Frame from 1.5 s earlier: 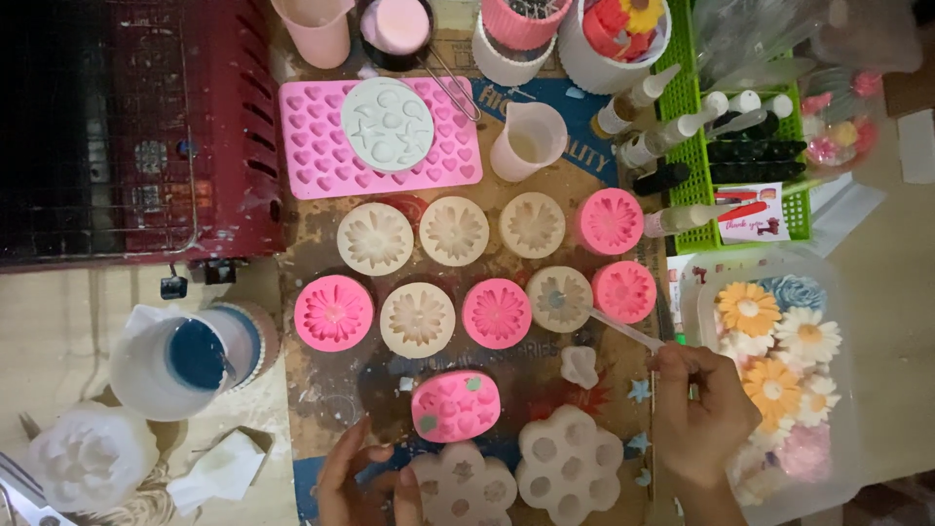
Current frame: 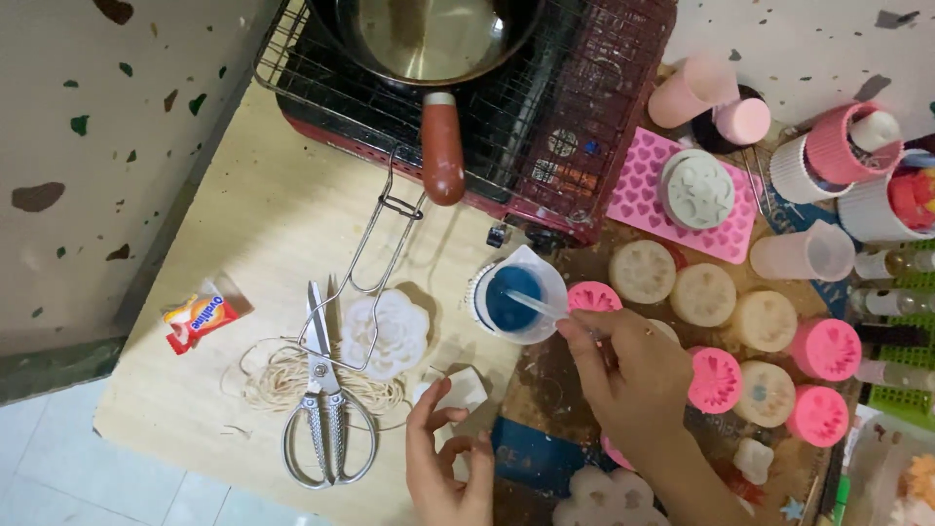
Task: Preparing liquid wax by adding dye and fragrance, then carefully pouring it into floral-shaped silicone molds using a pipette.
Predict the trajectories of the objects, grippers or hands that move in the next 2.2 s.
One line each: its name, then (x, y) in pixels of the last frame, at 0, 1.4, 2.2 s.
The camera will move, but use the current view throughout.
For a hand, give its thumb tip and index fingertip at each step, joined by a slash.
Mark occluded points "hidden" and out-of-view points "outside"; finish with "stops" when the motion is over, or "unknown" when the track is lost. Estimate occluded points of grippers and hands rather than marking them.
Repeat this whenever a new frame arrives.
clear plastic pipette: (546, 308) (888, 494) (865, 490)
left hand: (482, 439)/(437, 387) (661, 460)/(656, 415) (679, 466)/(683, 429)
right hand: (564, 328)/(579, 323) outside outside

